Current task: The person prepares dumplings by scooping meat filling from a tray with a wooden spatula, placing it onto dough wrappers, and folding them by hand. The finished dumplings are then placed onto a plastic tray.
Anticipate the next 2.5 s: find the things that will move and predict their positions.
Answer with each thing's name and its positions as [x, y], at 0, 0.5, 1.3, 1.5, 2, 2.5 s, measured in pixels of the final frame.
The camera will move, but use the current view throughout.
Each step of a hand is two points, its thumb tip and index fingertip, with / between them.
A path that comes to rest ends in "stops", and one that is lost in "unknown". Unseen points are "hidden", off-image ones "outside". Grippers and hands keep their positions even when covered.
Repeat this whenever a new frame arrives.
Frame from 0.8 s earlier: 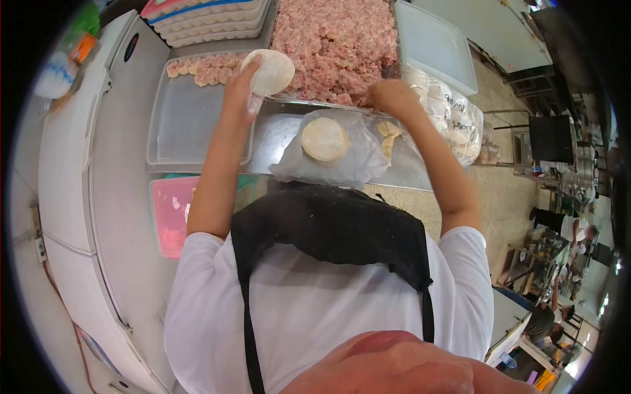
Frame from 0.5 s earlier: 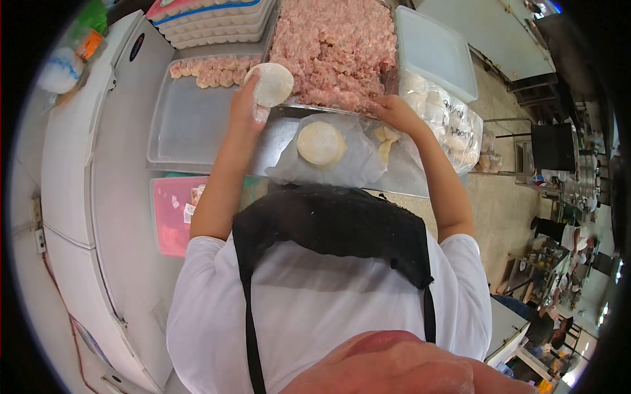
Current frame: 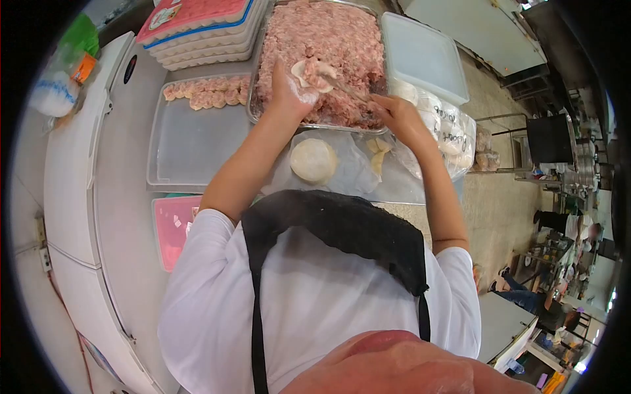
round dough wrapper: [314, 76] [304, 78] [304, 82] [303, 80] [299, 81] [307, 78]
wooden spatula: [351, 92] [336, 85] [346, 90] [342, 94] [359, 106] [342, 84]
left hand: [282, 56]/[314, 53] [268, 49]/[300, 54] [317, 98]/[313, 77] [319, 96]/[316, 74] [312, 95]/[303, 75] [322, 94]/[313, 79]

